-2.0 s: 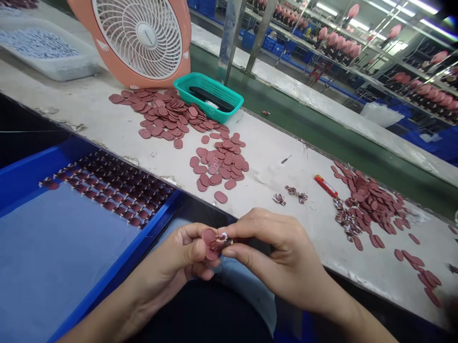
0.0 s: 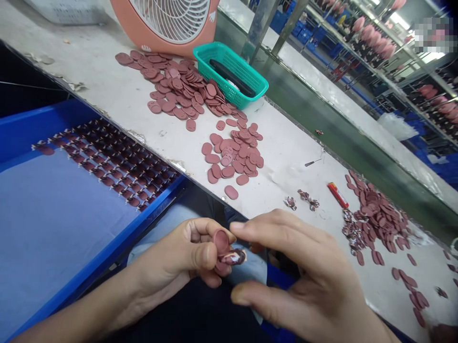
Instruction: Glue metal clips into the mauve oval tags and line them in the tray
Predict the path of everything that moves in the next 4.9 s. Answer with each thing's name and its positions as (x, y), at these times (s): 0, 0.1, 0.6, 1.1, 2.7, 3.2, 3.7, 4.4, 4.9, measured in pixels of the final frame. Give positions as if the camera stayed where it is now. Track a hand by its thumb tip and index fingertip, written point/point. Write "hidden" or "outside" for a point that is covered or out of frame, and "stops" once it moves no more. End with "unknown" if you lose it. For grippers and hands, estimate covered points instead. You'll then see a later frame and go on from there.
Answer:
translucent glue bottle with needle tip: (289, 174) (289, 174) (289, 174) (289, 174) (289, 174) (289, 174) (289, 174) (292, 176) (262, 221)
mauve oval tag: (221, 246) (220, 245) (218, 240) (208, 236) (22, 160) (31, 155) (42, 155) (57, 154) (57, 154)
small metal clip: (233, 257) (231, 255) (226, 253) (216, 248) (40, 160) (47, 158) hidden hidden hidden
mauve oval tag: hidden hidden hidden hidden hidden hidden hidden (228, 212) (230, 239)
left hand: (223, 252)/(227, 250) (221, 245)/(225, 250) (219, 240)/(220, 247) (212, 237)/(212, 243) (44, 157)/(34, 153) (53, 153)/(43, 150) (54, 134)/(35, 130) (217, 211)/(228, 211) (232, 243)/(225, 243)
right hand: (233, 291)/(233, 234) (237, 283)/(235, 232) (231, 263)/(226, 250) (219, 255)/(215, 251) unknown

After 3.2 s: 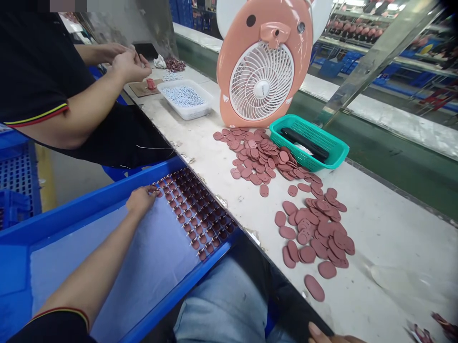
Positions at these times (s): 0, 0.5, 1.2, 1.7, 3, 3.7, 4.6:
translucent glue bottle with needle tip: (401, 284) (401, 284) (437, 300) outside hidden hidden hidden
mauve oval tag: (152, 192) (157, 193) (164, 194) stops
mauve oval tag: hidden hidden (329, 332) outside outside outside outside
left hand: (161, 191)/(157, 187) (171, 185)/(162, 181) (312, 324)/(327, 329) outside outside outside outside

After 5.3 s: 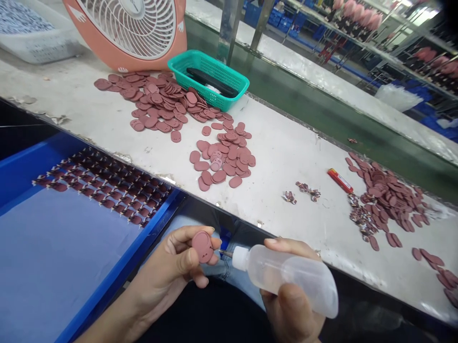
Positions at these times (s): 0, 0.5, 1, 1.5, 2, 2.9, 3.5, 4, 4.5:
translucent glue bottle with needle tip: (288, 275) (275, 179) (265, 184) stops
mauve oval tag: (203, 247) (194, 236) (191, 239) (195, 242) (210, 255) (206, 253) (202, 258) stops
small metal clip: (289, 197) (290, 199) (290, 201) (290, 202) (228, 248) (215, 257) (219, 260) (214, 261) (213, 263)
left hand: (201, 249)/(207, 232) (198, 238)/(196, 218) (192, 237)/(197, 225) (198, 242)/(203, 228) (210, 251)/(219, 248) (207, 252)/(213, 251) (201, 260)/(212, 251) (201, 259)/(210, 255) (202, 261)/(210, 260)
right hand: (290, 283)/(274, 247) (261, 184)/(265, 170) (286, 201)/(286, 199) (296, 203)/(291, 201) (228, 262)/(228, 253) (220, 263)/(217, 260) (219, 266)/(214, 268) (216, 266)/(212, 265) (216, 270)/(211, 267)

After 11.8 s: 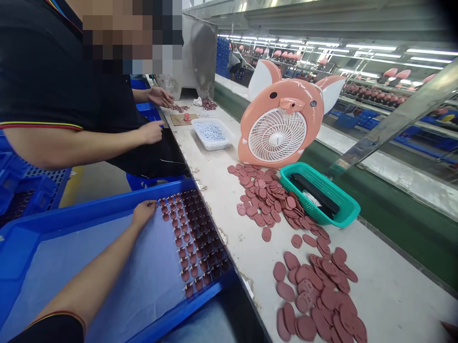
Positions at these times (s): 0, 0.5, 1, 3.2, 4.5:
left hand: (160, 203)/(157, 201) (159, 202)/(155, 199) (236, 256)/(248, 242) unknown

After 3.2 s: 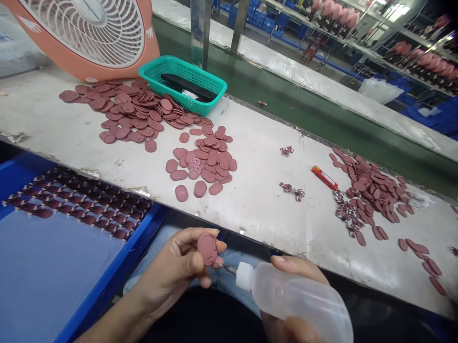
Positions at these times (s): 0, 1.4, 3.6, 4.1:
translucent glue bottle with needle tip: hidden (288, 291) (240, 193) (240, 193)
small metal clip: (262, 104) (262, 104) (307, 130) (288, 185)

